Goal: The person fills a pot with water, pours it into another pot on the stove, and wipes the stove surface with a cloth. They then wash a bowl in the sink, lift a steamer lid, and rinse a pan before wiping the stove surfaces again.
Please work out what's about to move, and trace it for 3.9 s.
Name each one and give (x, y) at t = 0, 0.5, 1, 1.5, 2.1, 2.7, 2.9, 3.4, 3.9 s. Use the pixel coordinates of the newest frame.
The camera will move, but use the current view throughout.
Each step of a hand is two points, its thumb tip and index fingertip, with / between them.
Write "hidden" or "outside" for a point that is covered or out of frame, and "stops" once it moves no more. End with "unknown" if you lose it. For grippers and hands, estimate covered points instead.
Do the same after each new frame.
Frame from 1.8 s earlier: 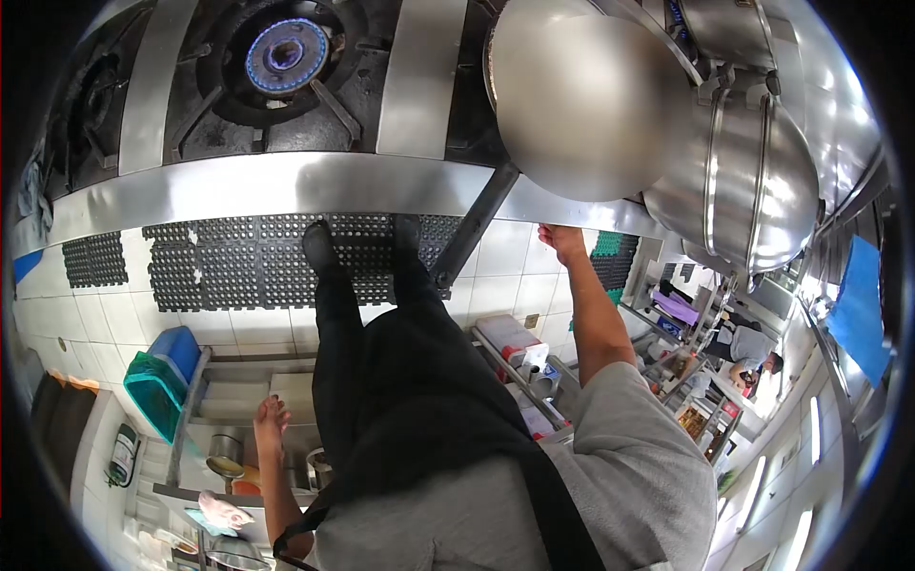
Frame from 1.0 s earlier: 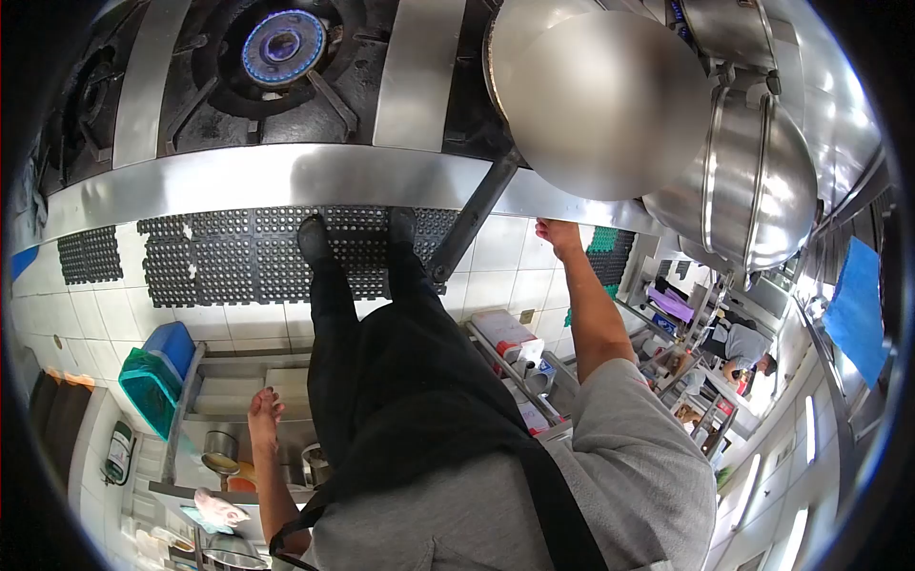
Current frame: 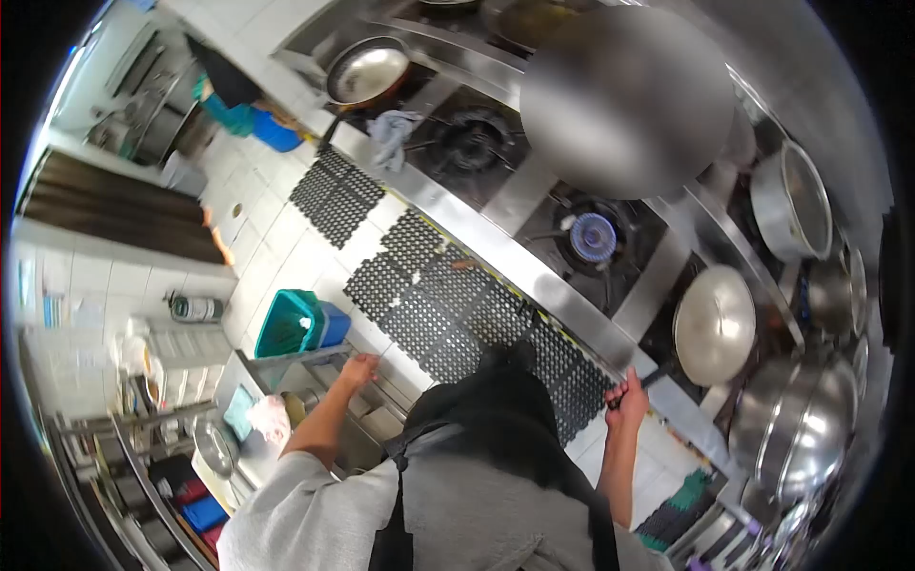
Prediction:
silver wok pan with black handle: (713, 325) (563, 173) (352, 61) (362, 73) stops
gray-blue cleaning cloth: (390, 137) (390, 137) (390, 137) (393, 133) (321, 118) (587, 311) (552, 219) (563, 129) (489, 86)
left hand: (375, 356)/(377, 359) (347, 257)/(352, 259) (309, 134)/(313, 142) (300, 137)/(310, 141) (296, 280)/(303, 290) (317, 267)/(321, 274) (332, 255)/(336, 261) (303, 291)/(306, 301) (305, 262)/(308, 271)
right hand: (634, 366)/(630, 382) (515, 307)/(529, 312) (326, 133)/(335, 136) (399, 129)/(396, 117) (313, 132)/(310, 118) (574, 301)/(588, 310) (531, 223)/(551, 219) (542, 126)/(549, 130) (470, 83)/(470, 81)

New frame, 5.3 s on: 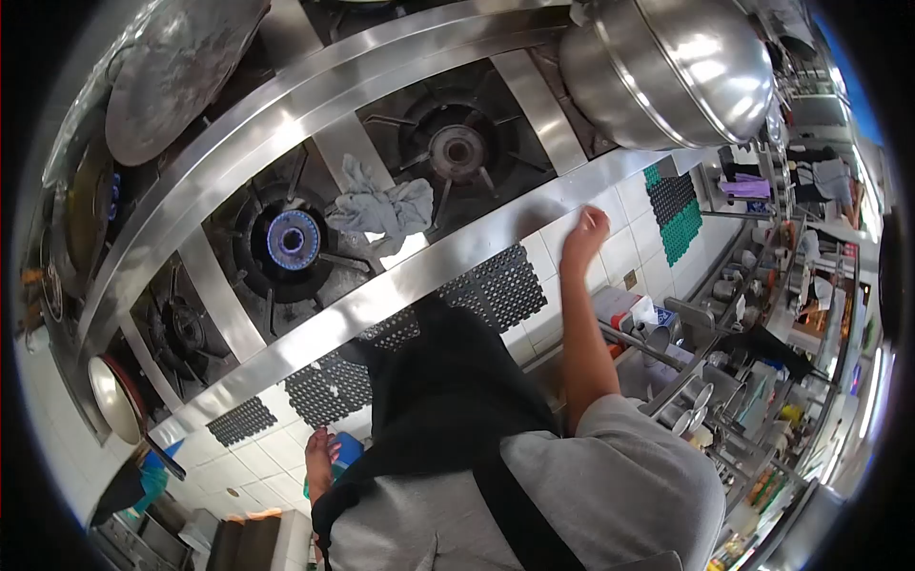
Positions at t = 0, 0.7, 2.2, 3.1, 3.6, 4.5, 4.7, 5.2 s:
gray-blue cleaning cloth: (379, 208) (379, 208) (492, 48) (411, 96) outside (209, 146) (188, 171) (376, 240)
left hand: (321, 431)/(327, 431) (328, 438)/(334, 435) (364, 472)/(350, 468) (309, 420)/(312, 419) (343, 458)/(343, 458) (351, 470)/(356, 465) (344, 471)/(351, 467) (295, 473)/(298, 469)
right hand: (571, 216)/(577, 213) (504, 299)/(500, 291) (490, 50)/(490, 46) (428, 92)/(428, 82) outside (196, 171)/(190, 158) (199, 179)/(186, 165) (367, 264)/(365, 256)

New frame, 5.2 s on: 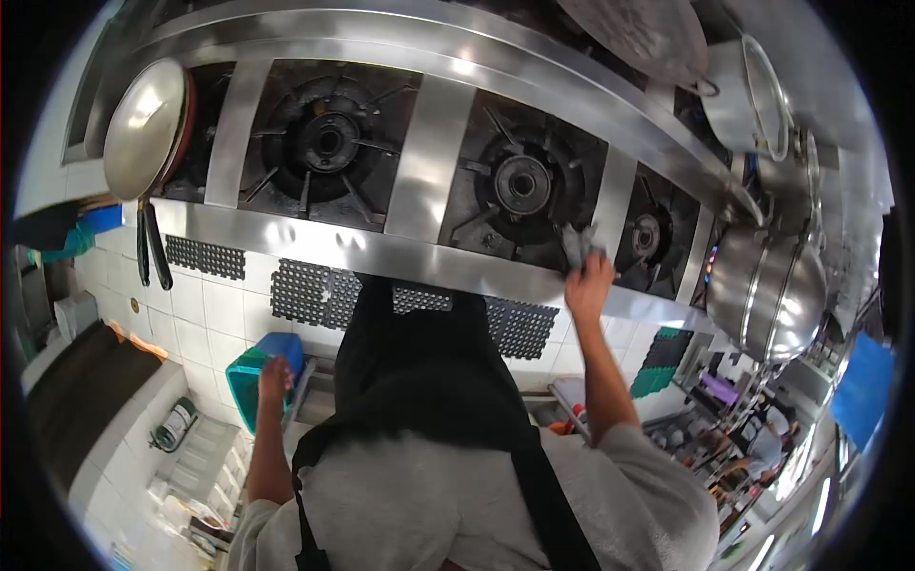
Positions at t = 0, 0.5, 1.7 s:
gray-blue cleaning cloth: (580, 247) (559, 97) (227, 69)
left hand: (287, 365)/(289, 361) (326, 412)/(330, 410) (333, 428)/(338, 425)
right hand: (582, 263)/(588, 258) (557, 109)/(567, 103) (232, 82)/(250, 67)

